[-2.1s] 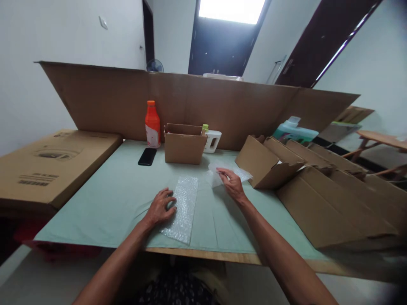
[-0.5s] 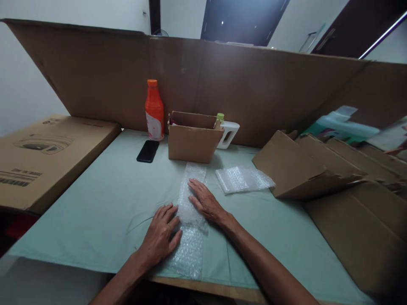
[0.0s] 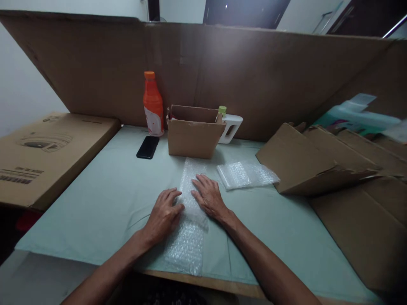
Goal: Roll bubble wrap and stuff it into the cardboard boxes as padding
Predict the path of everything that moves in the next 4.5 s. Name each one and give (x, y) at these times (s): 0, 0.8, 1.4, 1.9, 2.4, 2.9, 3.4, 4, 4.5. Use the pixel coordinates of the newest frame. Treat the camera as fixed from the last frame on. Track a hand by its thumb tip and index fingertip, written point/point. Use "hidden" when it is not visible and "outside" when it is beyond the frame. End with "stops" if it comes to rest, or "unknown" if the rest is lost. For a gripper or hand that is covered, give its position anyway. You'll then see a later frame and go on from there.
open cardboard box with red and white pouch: (194, 134) (194, 134) (194, 134) (194, 134) (194, 134) (194, 134) (194, 134) (198, 140) (188, 187)
clear bubble wrap piece: (185, 237) (189, 229) (190, 209) (194, 209) (195, 214) (189, 221) (212, 208) (223, 229) (247, 170)
clear bubble wrap strip: (193, 188) (192, 192) (192, 185) (195, 190) (196, 200) hidden hidden hidden hidden
left hand: (175, 209)/(183, 208) (175, 233)/(183, 207) (180, 215)/(182, 196) (180, 215)/(186, 200) (184, 212)/(187, 199) (185, 222)/(171, 201) (190, 150)/(191, 129) (182, 141)/(187, 145) (150, 205)/(162, 200)
right hand: (193, 190)/(190, 181) (201, 241)/(196, 245) (200, 229)/(190, 221) (204, 231)/(198, 220) (204, 231)/(198, 218) (198, 224)/(195, 208) (215, 206)/(213, 211) (232, 230)/(226, 227) (266, 233)/(252, 214)

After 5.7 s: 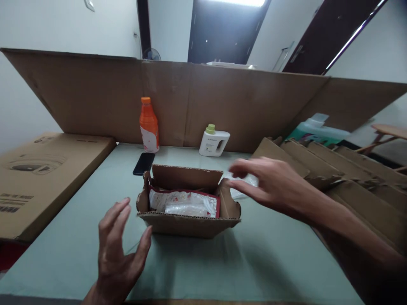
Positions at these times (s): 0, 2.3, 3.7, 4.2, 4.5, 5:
open cardboard box with red and white pouch: (186, 206) (196, 228) (338, 254) (321, 228) stops
clear bubble wrap piece: (186, 209) (195, 238) hidden hidden hidden hidden
right hand: (225, 184)/(230, 180) (222, 249)/(219, 225) outside outside unknown

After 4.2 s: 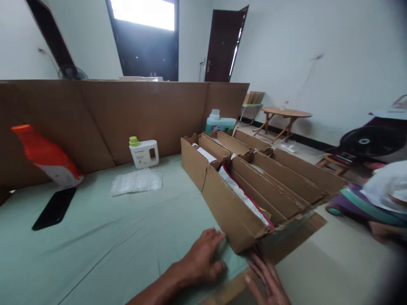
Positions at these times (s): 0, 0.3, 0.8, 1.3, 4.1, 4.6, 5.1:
open cardboard box with red and white pouch: (240, 206) (240, 206) (240, 206) (240, 206) (156, 223) (135, 212) (148, 208)
clear bubble wrap piece: hidden hidden hidden hidden (143, 237) (113, 220) (104, 213)
stack of flat bubble wrap sheets: (137, 181) (137, 181) (137, 181) (111, 179) (114, 173) stops
left hand: (222, 269)/(224, 234) outside (96, 273)/(100, 255) (98, 276)/(106, 256) (93, 269)/(102, 257) (77, 258)/(80, 242) (80, 260)/(83, 240)

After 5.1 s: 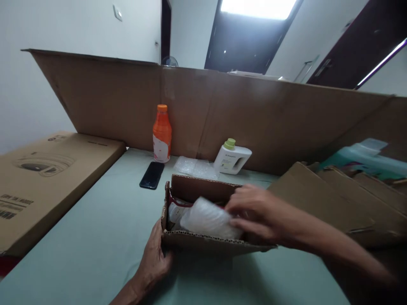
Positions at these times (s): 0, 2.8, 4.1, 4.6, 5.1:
open cardboard box with red and white pouch: (213, 219) outside outside stops
clear bubble wrap piece: (210, 220) (201, 163) stops
left hand: (171, 245)/(171, 224) outside/(319, 274) (253, 276)/(265, 271) (254, 278)/(268, 275) (256, 279)/(269, 276)
right hand: (231, 217)/(233, 222) outside (354, 232)/(361, 235) unknown

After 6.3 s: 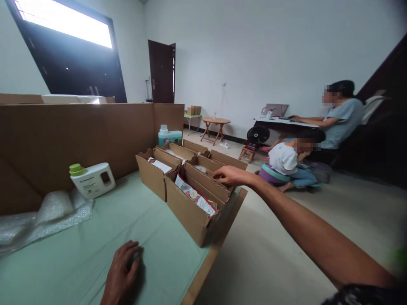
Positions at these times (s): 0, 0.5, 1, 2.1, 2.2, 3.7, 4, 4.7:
bubble wrap roll: (201, 169) (203, 168) (177, 147) (50, 242) stops
bubble wrap roll: hidden hidden hidden hidden (171, 145) (54, 216) stops
left hand: (138, 257)/(141, 250) (140, 255)/(143, 247) (123, 256)/(127, 240) (121, 259)/(129, 247) (121, 259)/(129, 247) unknown
right hand: (219, 183)/(216, 184) (198, 168)/(198, 164) (175, 148)/(172, 148) (158, 148)/(159, 150) (153, 132)/(158, 137) unknown

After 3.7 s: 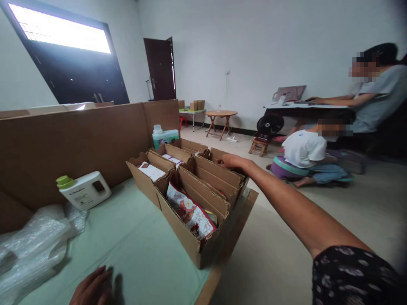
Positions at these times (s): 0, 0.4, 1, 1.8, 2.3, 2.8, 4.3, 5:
loosely rolled bubble wrap: hidden hidden (186, 144) (137, 272) (139, 269) outside hidden hidden

